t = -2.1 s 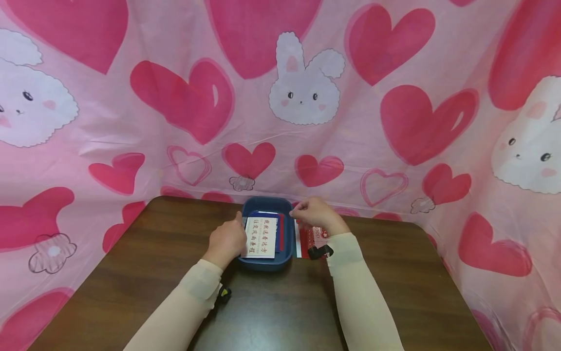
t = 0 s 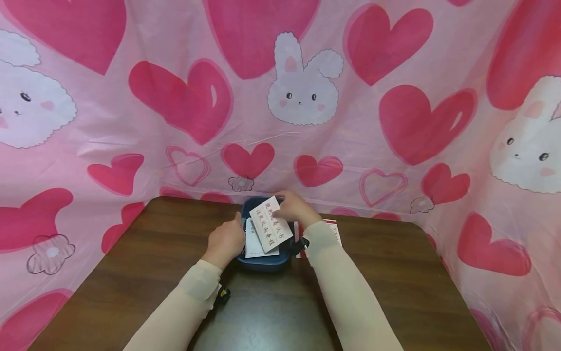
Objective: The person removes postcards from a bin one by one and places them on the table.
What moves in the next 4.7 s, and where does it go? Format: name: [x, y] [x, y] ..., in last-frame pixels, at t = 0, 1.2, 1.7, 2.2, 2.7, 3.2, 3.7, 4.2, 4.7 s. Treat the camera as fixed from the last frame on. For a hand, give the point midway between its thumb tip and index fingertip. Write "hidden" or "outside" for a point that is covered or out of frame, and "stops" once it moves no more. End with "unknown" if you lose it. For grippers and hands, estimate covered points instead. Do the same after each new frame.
cream postcard with red calligraphy: [271, 224] [331, 222] [333, 234] [334, 237] [333, 237] stops
right hand: [273, 206] [337, 212] [339, 225] [343, 233] [343, 233] [335, 219] [299, 214] [266, 216] [260, 228]

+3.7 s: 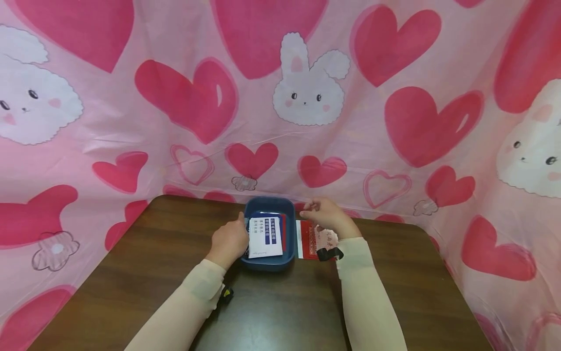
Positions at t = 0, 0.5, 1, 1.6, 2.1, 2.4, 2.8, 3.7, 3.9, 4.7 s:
white postcard with blue text bars: [265, 237] [265, 237] [262, 237] [264, 235] [273, 224] [299, 219] [334, 220] [342, 236] stops
right hand: [303, 215] [269, 216] [262, 228] [270, 218] [277, 208] [302, 202] [340, 205] [349, 224] [349, 227] [348, 229]

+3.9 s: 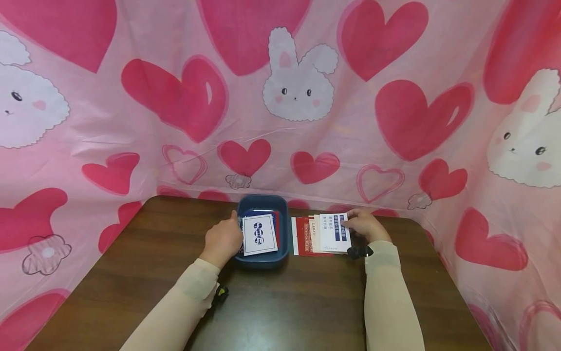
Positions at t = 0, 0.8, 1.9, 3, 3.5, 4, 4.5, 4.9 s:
white postcard with blue text bars: [335, 232] [333, 234] [323, 235] stops
white postcard with blue emblem and border: [259, 234] [259, 234] [259, 234] [257, 233] [257, 233] [261, 226] [283, 211] [317, 213]
right hand: [344, 223] [343, 226] [290, 213] [259, 219] [260, 220] [263, 207] [291, 202] [324, 199]

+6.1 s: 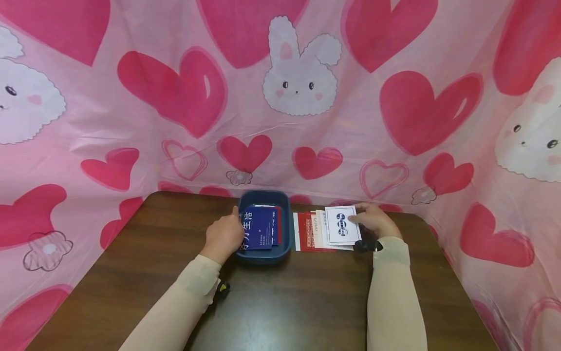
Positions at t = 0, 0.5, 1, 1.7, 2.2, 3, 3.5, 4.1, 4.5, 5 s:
white postcard with blue emblem and border: [343, 225] [339, 228] [336, 229] [334, 234] stops
blue postcard with large white characters: [257, 230] [257, 230] [257, 230] [257, 230] [257, 230] [257, 230] [255, 232] [263, 223] [283, 204] [311, 203]
right hand: [351, 215] [348, 221] [350, 224] [330, 205] [300, 203] [261, 212] [260, 221] [267, 203] [287, 192] [316, 193]

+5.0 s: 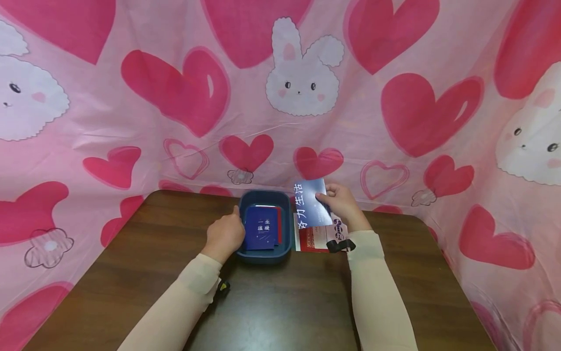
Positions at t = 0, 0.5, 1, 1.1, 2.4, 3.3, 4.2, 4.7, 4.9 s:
blue postcard with large white characters: [312, 203] [338, 208] [351, 218] [351, 219] [344, 231] [342, 235] stops
right hand: [317, 194] [341, 199] [355, 209] [354, 210] [353, 226] [310, 202] [261, 214] [260, 223] [261, 224]

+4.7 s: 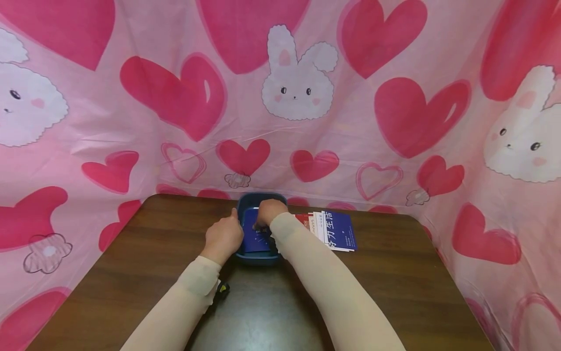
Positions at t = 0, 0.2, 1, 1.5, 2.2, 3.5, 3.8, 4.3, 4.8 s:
blue postcard with small white text: [259, 232] [259, 232] [263, 221] [282, 208] [327, 209] [344, 228] stops
right hand: [258, 225] [259, 226] [262, 206] [287, 193] [335, 195] [350, 219] [351, 220] [350, 219] [329, 209]

